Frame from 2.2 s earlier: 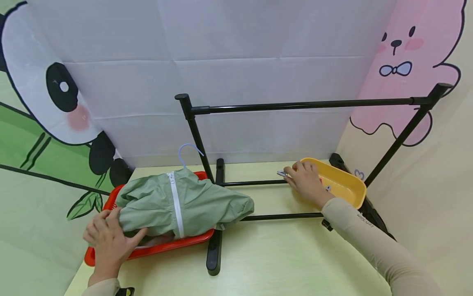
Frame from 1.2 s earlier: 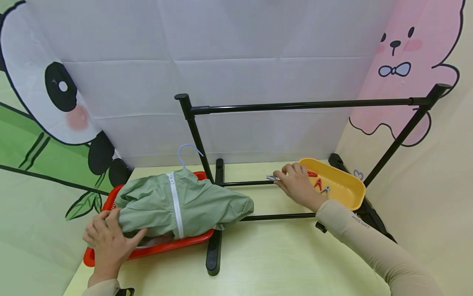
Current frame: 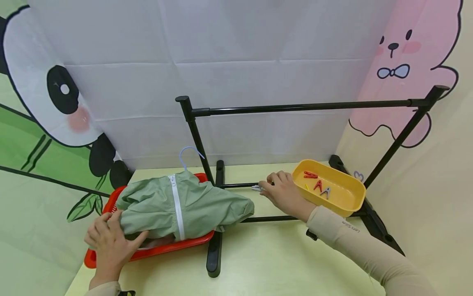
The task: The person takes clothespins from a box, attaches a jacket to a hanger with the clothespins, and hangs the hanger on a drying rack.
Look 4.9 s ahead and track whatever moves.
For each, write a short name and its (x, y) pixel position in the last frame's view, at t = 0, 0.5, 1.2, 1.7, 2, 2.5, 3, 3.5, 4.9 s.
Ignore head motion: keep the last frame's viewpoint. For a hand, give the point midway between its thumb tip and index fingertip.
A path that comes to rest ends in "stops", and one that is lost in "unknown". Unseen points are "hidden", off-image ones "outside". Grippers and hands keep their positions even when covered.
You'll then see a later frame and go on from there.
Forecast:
gray clothespin: (257, 188) (250, 192) (237, 193) (229, 196) (225, 196) (217, 199) (208, 201) (201, 199) (177, 204)
right hand: (253, 190) (245, 192) (233, 193) (225, 195) (222, 197) (213, 200) (205, 200) (199, 199) (177, 204)

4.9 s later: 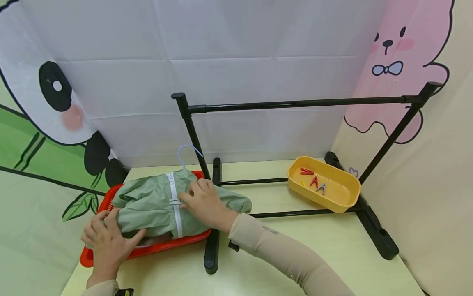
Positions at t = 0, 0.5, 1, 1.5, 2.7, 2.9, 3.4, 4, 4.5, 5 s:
gray clothespin: (175, 202) (165, 205) (159, 203) (156, 201) (159, 198) (158, 197) (161, 197) stops
left hand: (126, 218) (125, 219) (125, 219) (126, 219) (131, 218) (131, 218) stops
right hand: (175, 202) (164, 204) (159, 203) (156, 201) (160, 198) (160, 196) (163, 195) (163, 195) (172, 192) (182, 190)

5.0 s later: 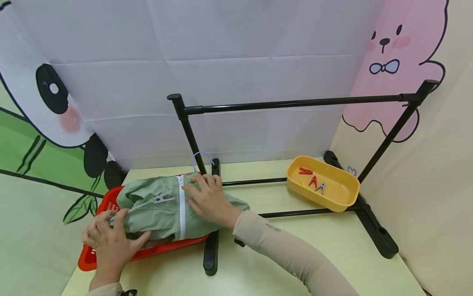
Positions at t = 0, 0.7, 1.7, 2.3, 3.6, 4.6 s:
right hand: (179, 192) (200, 186) (219, 182) (228, 179) (242, 177) (251, 176)

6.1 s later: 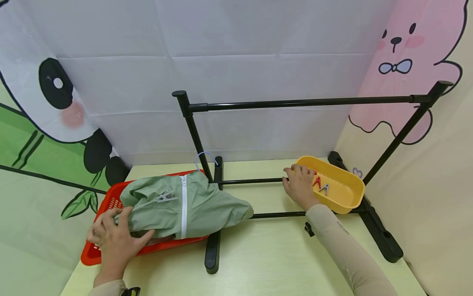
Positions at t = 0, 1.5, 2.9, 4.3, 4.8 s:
right hand: (277, 174) (301, 173) (318, 178) (319, 187) (322, 188)

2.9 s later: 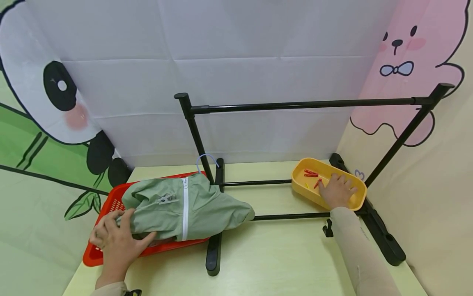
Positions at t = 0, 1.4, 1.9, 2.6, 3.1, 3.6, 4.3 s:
gray clothespin: (327, 190) (327, 190) (329, 188) (329, 187) (328, 185) (330, 181) (329, 179)
right hand: (320, 180) (320, 189) (323, 190) (325, 188) (324, 186) (325, 183) (324, 182)

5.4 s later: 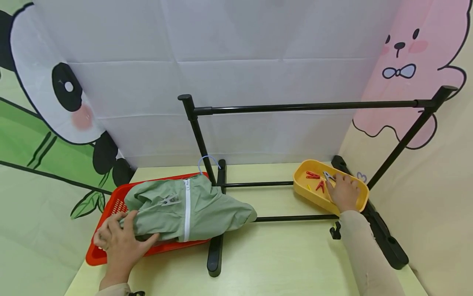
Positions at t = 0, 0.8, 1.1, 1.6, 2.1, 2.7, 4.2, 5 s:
gray clothespin: (329, 177) (325, 175) (323, 175) (320, 174) (316, 175) (309, 176) (289, 179) (284, 183)
right hand: (323, 180) (319, 179) (318, 178) (315, 178) (312, 178) (304, 179) (286, 182) (280, 185)

